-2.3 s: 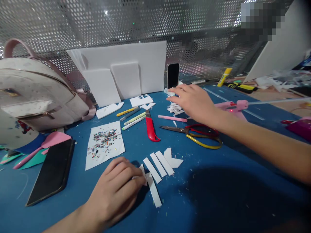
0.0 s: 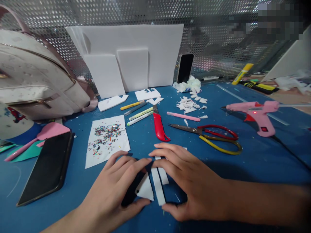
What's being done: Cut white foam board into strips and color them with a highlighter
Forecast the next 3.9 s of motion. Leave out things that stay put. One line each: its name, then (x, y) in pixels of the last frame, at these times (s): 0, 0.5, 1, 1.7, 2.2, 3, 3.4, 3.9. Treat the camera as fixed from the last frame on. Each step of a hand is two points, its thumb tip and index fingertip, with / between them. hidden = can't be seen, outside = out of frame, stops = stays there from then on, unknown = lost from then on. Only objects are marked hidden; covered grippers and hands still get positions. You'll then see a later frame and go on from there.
white foam fish head piece: (145, 188) (143, 183) stops
white foam strip: (158, 186) (154, 177) stops
white foam strip: hidden (175, 171) (168, 168) (171, 173) (168, 169) stops
left hand: (148, 196)/(150, 163) (142, 189)/(146, 159) (142, 184)/(146, 156) (144, 185)/(147, 160) stops
right hand: (164, 209)/(153, 168) (171, 199)/(157, 158) (178, 186)/(162, 156) (181, 202)/(181, 199) (187, 207)/(183, 195) (197, 104)/(184, 97) (187, 176)/(170, 147) (192, 180)/(173, 150)

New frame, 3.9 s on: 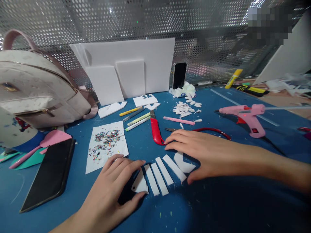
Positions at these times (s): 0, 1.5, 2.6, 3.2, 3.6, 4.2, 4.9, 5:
white foam fish head piece: (140, 183) (137, 185) (140, 191) stops
white foam fish tail piece: (183, 164) (176, 161) stops
white highlighter with green end: (138, 124) (131, 126) (123, 123) (120, 125) (120, 123) (121, 118) (120, 121) (121, 119)
translucent highlighter cap: (148, 118) hidden hidden hidden hidden hidden (139, 134) (140, 134)
left hand: (141, 187)/(145, 165) (138, 188)/(146, 171) (136, 188)/(148, 182) (136, 190)/(150, 185) (138, 193)/(151, 186) stops
right hand: (187, 181)/(168, 154) (129, 127)/(127, 121) (123, 132)/(123, 128) (118, 133)/(117, 128) unknown

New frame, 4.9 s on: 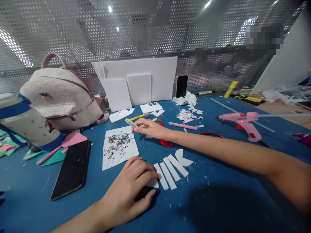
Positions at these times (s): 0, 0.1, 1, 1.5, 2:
white foam fish head piece: (154, 184) (154, 183) (153, 181) (152, 180) (141, 175)
white foam strip: (161, 177) (161, 177) (170, 182) (159, 179) (148, 177)
white foam strip: (168, 175) (168, 175) (171, 175) (149, 176) (149, 176)
white foam strip: (172, 169) (172, 169) (166, 161) (154, 171) (154, 171)
white foam strip: (178, 165) (178, 165) (180, 166) (174, 173) (164, 172)
white foam fish tail piece: (183, 159) (183, 159) (185, 161) (181, 169) (172, 169)
white highlighter with green end: (134, 125) (135, 122) (192, 149) (186, 158) (176, 157)
left hand: (152, 188)/(164, 180) (152, 187)/(164, 179) (173, 201)/(190, 186) (159, 194)/(157, 159) (145, 183)/(149, 157)
right hand: (133, 129)/(134, 132) (134, 127)/(133, 129) (191, 168)/(187, 158) (186, 178)/(182, 166) (176, 179)/(172, 165)

